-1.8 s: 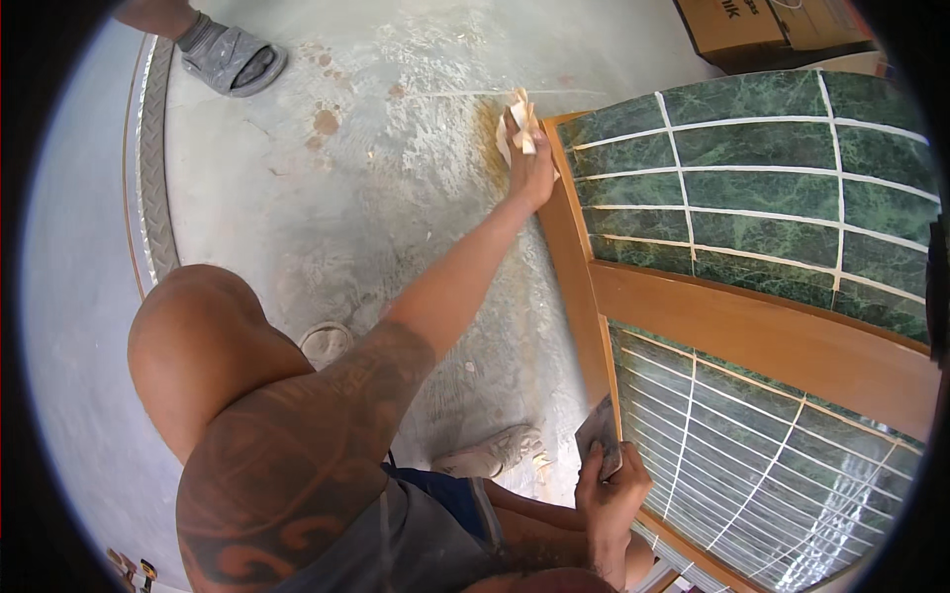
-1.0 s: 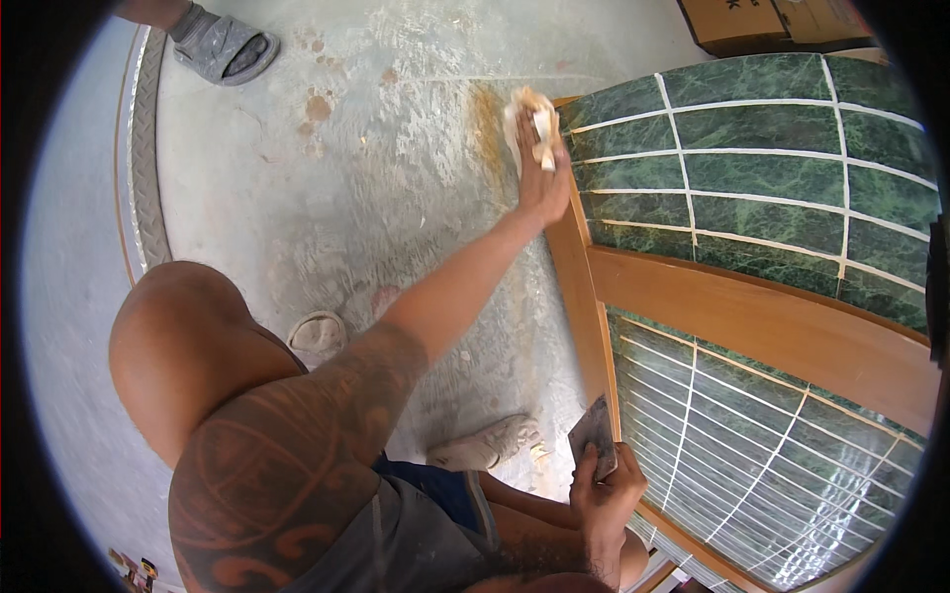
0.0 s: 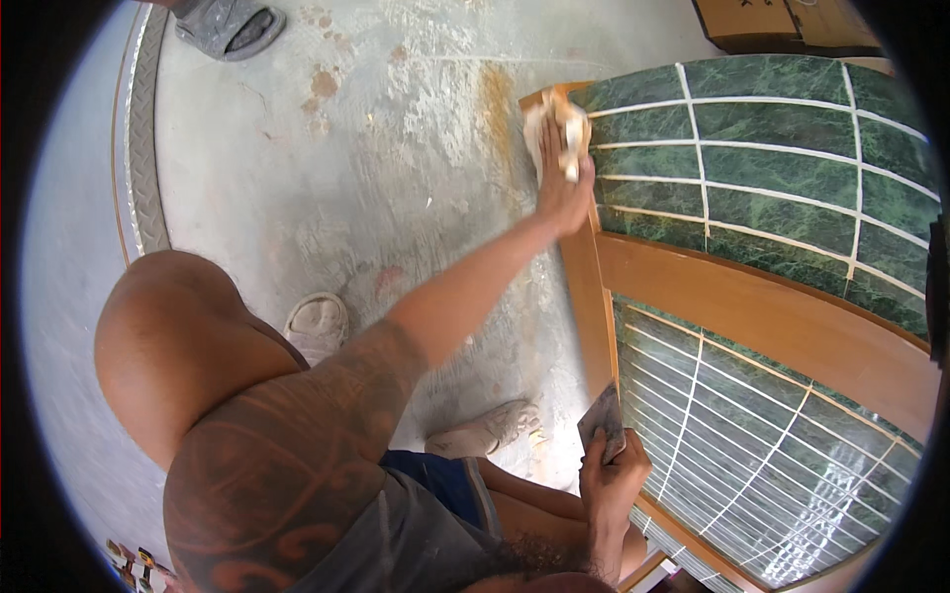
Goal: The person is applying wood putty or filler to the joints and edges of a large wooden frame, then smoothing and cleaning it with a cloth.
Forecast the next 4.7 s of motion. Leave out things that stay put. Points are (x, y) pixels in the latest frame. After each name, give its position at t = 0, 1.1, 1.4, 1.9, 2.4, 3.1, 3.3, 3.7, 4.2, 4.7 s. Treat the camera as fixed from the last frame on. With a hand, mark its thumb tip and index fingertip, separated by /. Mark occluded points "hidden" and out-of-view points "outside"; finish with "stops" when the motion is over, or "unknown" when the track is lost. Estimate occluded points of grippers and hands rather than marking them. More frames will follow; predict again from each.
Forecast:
stained white cloth: (558, 129) (531, 132) (541, 127) (544, 129) (547, 120) (466, 124) (493, 114) (504, 141) (507, 133) (504, 126)
metal putty scraper: (601, 423) (594, 422) (596, 421) (597, 418) (597, 401) (584, 265) (560, 183) (560, 176) (560, 169) (556, 167)
left hand: (589, 157)/(571, 122) (548, 139)/(534, 135) (564, 131)/(558, 129) (567, 137)/(557, 130) (571, 137)/(563, 132) (491, 116)/(485, 118) (511, 116)/(508, 119) (559, 159)/(535, 167) (562, 154)/(538, 146) (561, 152)/(534, 142)
right hand: (603, 437)/(602, 443) (594, 437)/(595, 440) (598, 436)/(598, 444) (602, 429)/(602, 436) (597, 419)/(596, 424) (579, 272)/(581, 276) (555, 191)/(563, 180) (553, 180)/(553, 190) (550, 172)/(554, 173) (547, 173)/(559, 162)

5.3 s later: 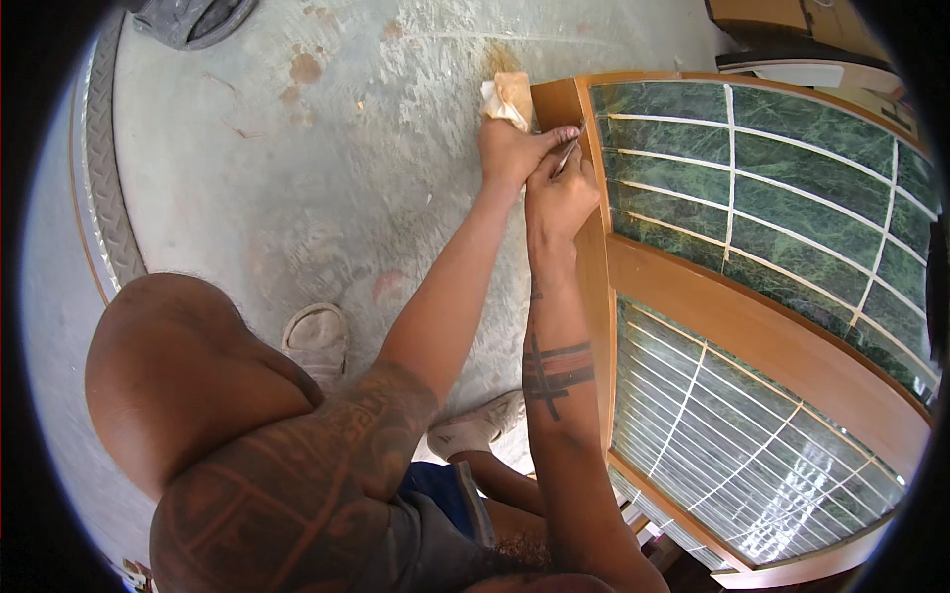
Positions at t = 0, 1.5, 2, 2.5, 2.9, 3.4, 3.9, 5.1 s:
left hand: (569, 133)/(544, 138) (570, 139)/(529, 138) (570, 136)/(532, 136) (567, 139)/(529, 137) stops
right hand: (559, 155)/(568, 148) (552, 162)/(567, 153) (558, 154)/(557, 159) (555, 156)/(566, 147) (553, 152)/(551, 159) (550, 152)/(549, 160) (550, 154)/(549, 159) (553, 150)/(555, 151)

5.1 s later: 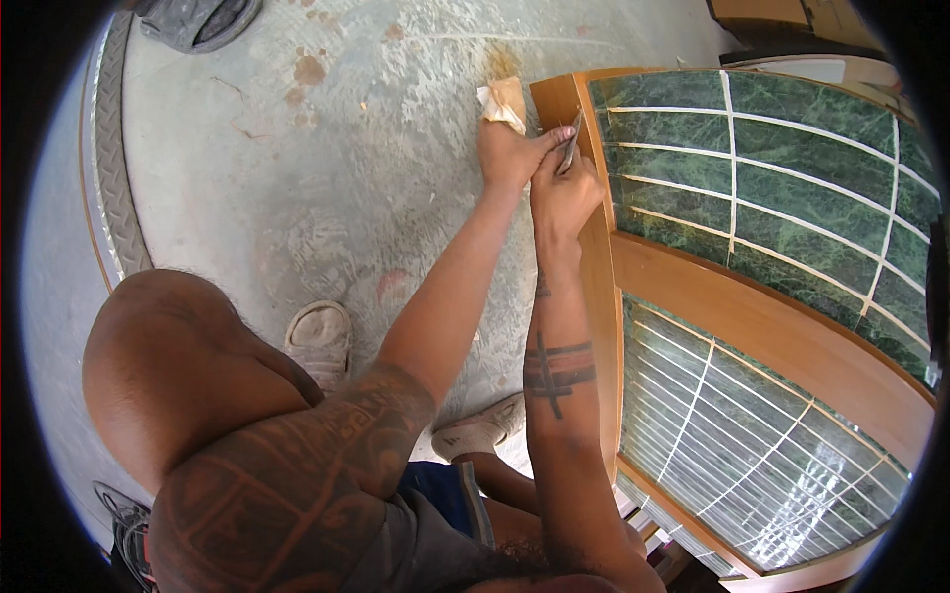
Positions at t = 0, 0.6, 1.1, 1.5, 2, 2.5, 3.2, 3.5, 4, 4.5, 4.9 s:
stained white cloth: (502, 104) (498, 97) (503, 101) (503, 96) (504, 96) (503, 98) (506, 98) (506, 101) (503, 92) (501, 93) (499, 82)
metal putty scraper: (570, 145) (566, 140) (571, 147) (570, 143) (571, 140) (570, 143) (571, 149) (570, 151) (571, 139) (569, 140) (568, 125)

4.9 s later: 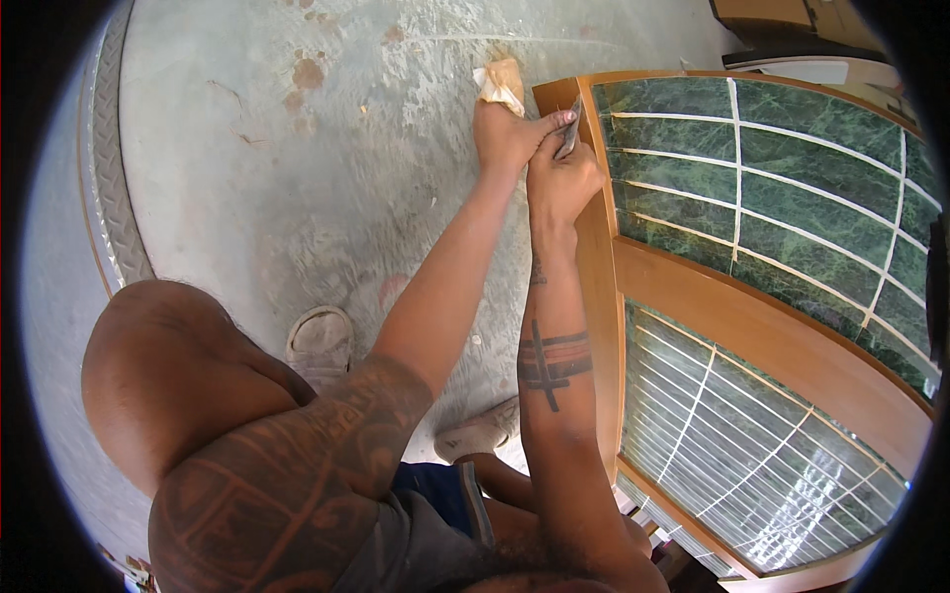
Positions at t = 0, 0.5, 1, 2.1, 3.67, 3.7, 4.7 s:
stained white cloth: (500, 86) (502, 90) (505, 89) (558, 132) (558, 99) (556, 85) (569, 173)
metal putty scraper: (570, 130) (570, 137) (571, 140) (657, 372) (635, 400) (635, 397) (630, 393)
left hand: (570, 120)/(525, 126) (571, 120)/(526, 122) (574, 122)/(530, 121) (583, 159)/(562, 140) (576, 113)/(566, 92) (575, 101)/(564, 79) (601, 191)/(566, 159)
right hand: (561, 138)/(558, 142) (559, 139)/(556, 144) (560, 134)/(557, 155) (651, 389)/(661, 366) (630, 415)/(640, 396) (629, 415)/(640, 396) (627, 409)/(635, 390)

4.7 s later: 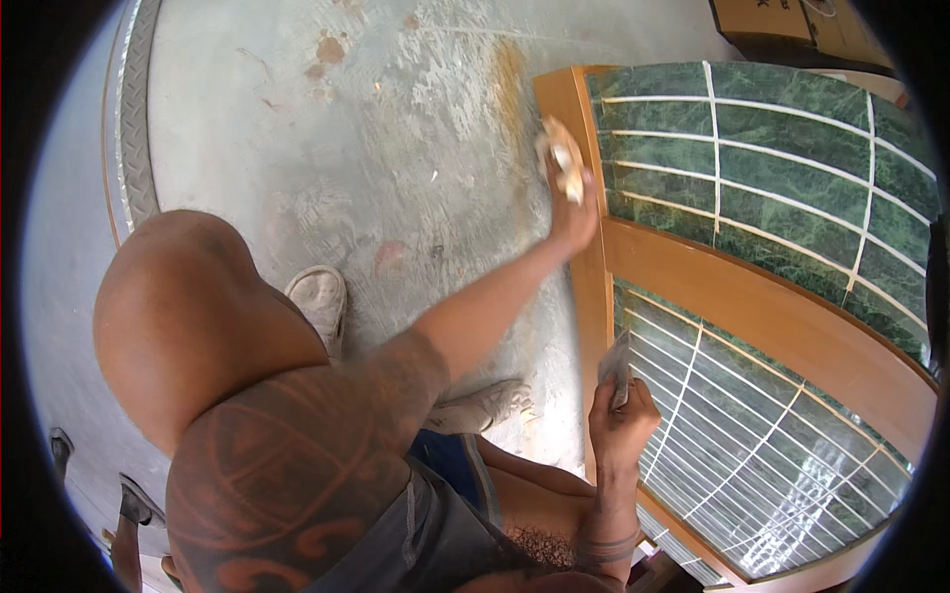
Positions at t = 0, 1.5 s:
stained white cloth: (561, 157) (575, 217)
metal putty scraper: (616, 366) (632, 400)
left hand: (591, 173)/(559, 145) (599, 247)/(581, 203)
right hand: (613, 383)/(622, 363) (633, 410)/(630, 414)

